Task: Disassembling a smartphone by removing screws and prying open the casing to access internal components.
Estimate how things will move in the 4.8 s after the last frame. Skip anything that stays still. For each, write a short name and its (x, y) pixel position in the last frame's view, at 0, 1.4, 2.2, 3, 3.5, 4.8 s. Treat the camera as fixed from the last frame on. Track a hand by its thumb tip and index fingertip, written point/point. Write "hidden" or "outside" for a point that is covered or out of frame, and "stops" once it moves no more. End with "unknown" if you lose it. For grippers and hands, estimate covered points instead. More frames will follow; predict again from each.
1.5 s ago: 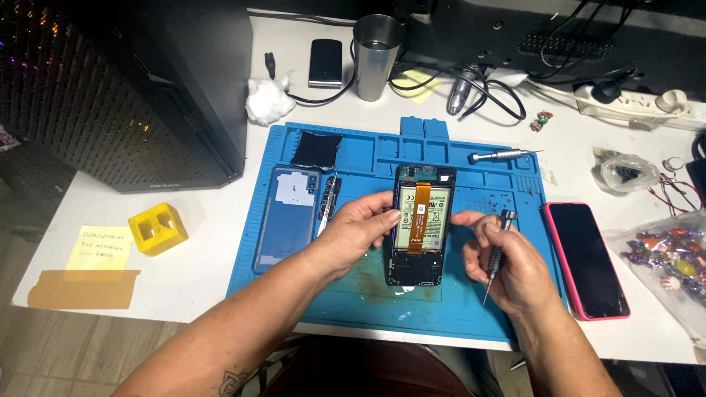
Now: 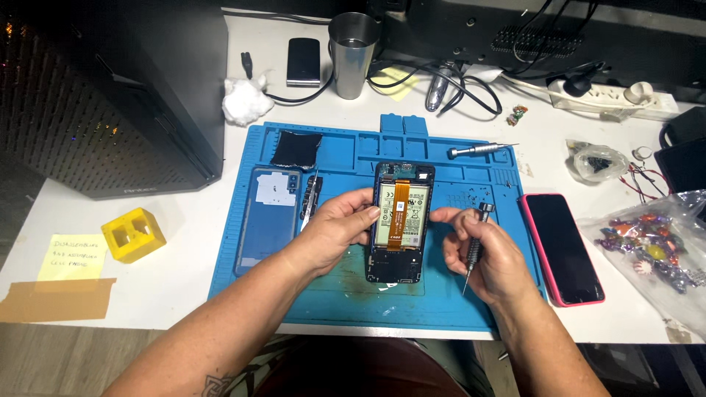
opened smartphone with exposed battery: (400, 223) (416, 227) (386, 235) stops
dark gray precision screwdriver: (475, 244) (495, 164) (394, 163) (449, 178) (432, 185) (443, 203)
small black phone speaker cover: (311, 197) (311, 197) (311, 197) (316, 193) (323, 186) (394, 278)
silver metal tweezers: (309, 207) (309, 207) (309, 207) (309, 207) (322, 222) (324, 222)
left hand: (383, 211)/(395, 194) (369, 213)/(380, 200) (356, 254)/(355, 252) (299, 187)/(301, 182) (321, 195)/(308, 184) (379, 293)/(392, 289)
right hand: (467, 218)/(467, 236) (446, 184)/(468, 173) (380, 190)/(386, 173) (443, 189)/(447, 169) (430, 197)/(430, 168) (404, 297)/(409, 286)

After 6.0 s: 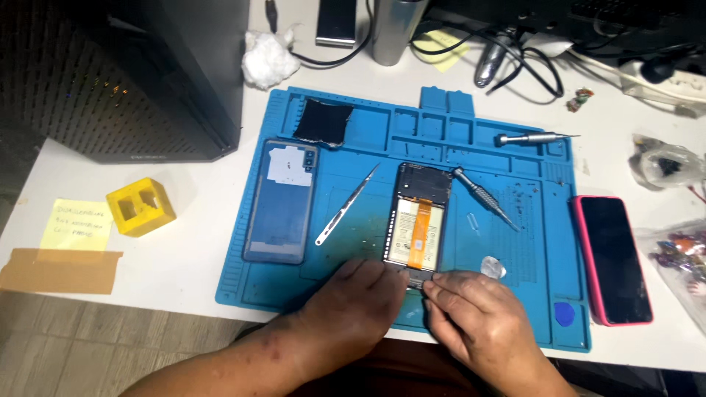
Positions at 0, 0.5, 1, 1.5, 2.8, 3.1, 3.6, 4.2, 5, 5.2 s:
dark gray precision screwdriver: (483, 197) (477, 191) (560, 150) (526, 149) (552, 168) (564, 185) (561, 182) (566, 180) (561, 218) (536, 272)
small black phone speaker cover: (416, 280) hidden hidden hidden (444, 287) stops
left hand: (395, 293)/(402, 287) (423, 303)/(440, 284) (432, 302)/(446, 281) (432, 301)/(440, 286) (431, 246)/(429, 228) (480, 200)/(475, 169) (478, 183)/(481, 179) (468, 175)/(474, 172) (443, 178)/(449, 169) (425, 244)/(432, 242)
right hand: (426, 304)/(425, 289) (486, 201)/(494, 175) (531, 154)/(543, 155) (505, 149)/(515, 142) (544, 167)/(554, 159) (557, 177)/(567, 171) (552, 176)/(562, 169) (561, 173)/(573, 168) (546, 215)/(564, 204) (525, 281)/(537, 266)

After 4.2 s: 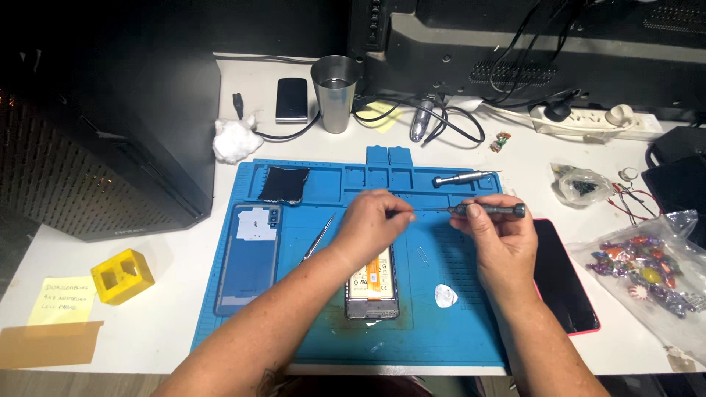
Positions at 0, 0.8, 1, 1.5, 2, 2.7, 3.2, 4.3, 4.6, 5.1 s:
dark gray precision screwdriver: (478, 210) (481, 241) (473, 292) (458, 315) (454, 316) (454, 316) (454, 316) (455, 317) (454, 315) (442, 303)
left hand: (406, 215)/(411, 212) (386, 220)/(391, 211) (374, 279)/(382, 277) (371, 310)/(376, 304) (377, 310)/(382, 305) (373, 306)/(381, 306) (368, 309)/(383, 310) stops
right hand: (472, 204)/(482, 199) (468, 241)/(483, 229) (466, 302)/(474, 287) (445, 323)/(457, 311) (441, 324)/(453, 313) (442, 324)/(454, 312) (441, 324)/(454, 314) (442, 322)/(457, 313) (439, 319)/(455, 311) (425, 310)/(436, 294)

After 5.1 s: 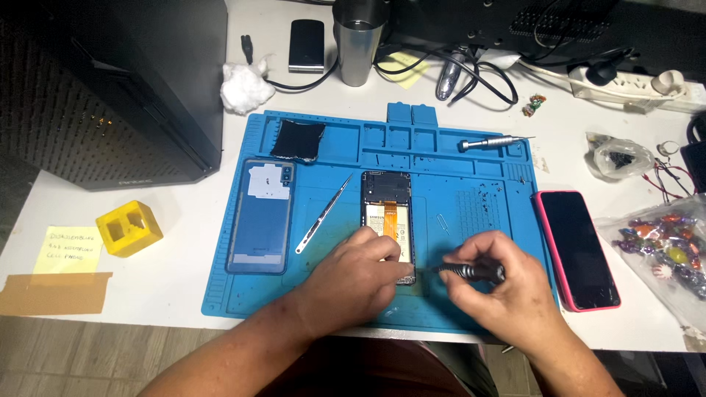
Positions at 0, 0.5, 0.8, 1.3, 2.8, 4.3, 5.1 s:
dark gray precision screwdriver: (466, 271) (449, 259) (444, 254) (439, 247) (433, 252) (435, 253) (435, 246)
left hand: (389, 276)/(408, 275) (395, 267)/(405, 278) (421, 272)/(419, 261) (427, 269)/(428, 258) (425, 276)/(437, 247) (423, 267)/(436, 257) (426, 275)/(420, 257)
right hand: (446, 277)/(460, 262) (428, 275)/(434, 257) (419, 272)/(430, 253) (411, 274)/(426, 243) (420, 269)/(418, 253) (424, 263)/(406, 249) (410, 274)/(415, 245)

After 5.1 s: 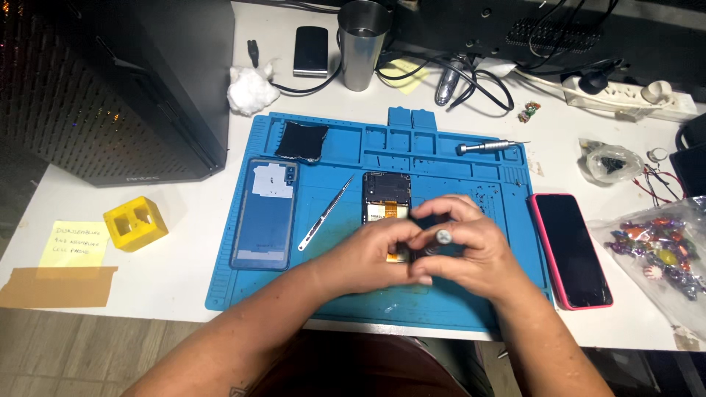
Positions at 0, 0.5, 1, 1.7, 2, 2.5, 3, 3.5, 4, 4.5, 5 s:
dark gray precision screwdriver: (435, 245) (439, 253) (439, 258) (488, 184) (475, 184) (473, 183) (489, 273) (475, 284) stops
left hand: (426, 273)/(420, 256) (417, 260)/(435, 248) (424, 266)/(424, 267) (401, 279)/(398, 278) (403, 281)/(401, 279) (403, 279)/(398, 279) (393, 285)/(400, 279) (394, 285)/(406, 277) (394, 285)/(404, 279) (398, 285)/(414, 282) (399, 284)/(413, 282)
right hand: (410, 271)/(415, 244) (417, 273)/(424, 245) (403, 283)/(429, 253) (470, 178)/(470, 168) (460, 183)/(464, 173) (458, 182)/(462, 173) (486, 274)/(481, 270) (469, 284)/(465, 278) stops

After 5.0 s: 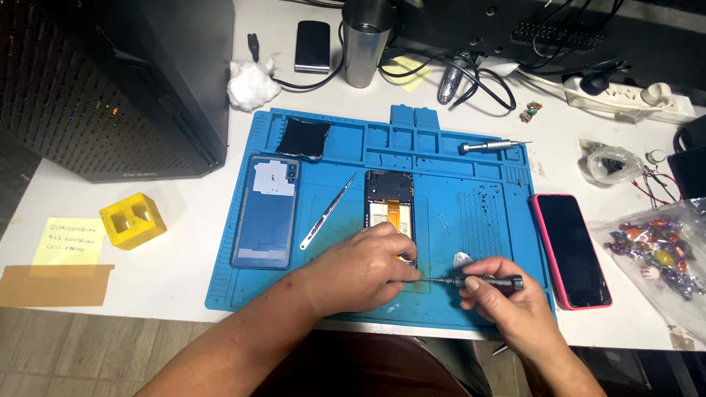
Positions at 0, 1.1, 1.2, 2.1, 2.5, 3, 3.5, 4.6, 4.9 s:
right hand: (470, 280)/(466, 274) (468, 286)/(468, 279) (467, 287)/(467, 278) (452, 286)/(455, 277) (462, 281)/(463, 274) (468, 278)/(463, 270) (468, 282)/(465, 274) (463, 292)/(464, 282) (460, 285)/(462, 278)

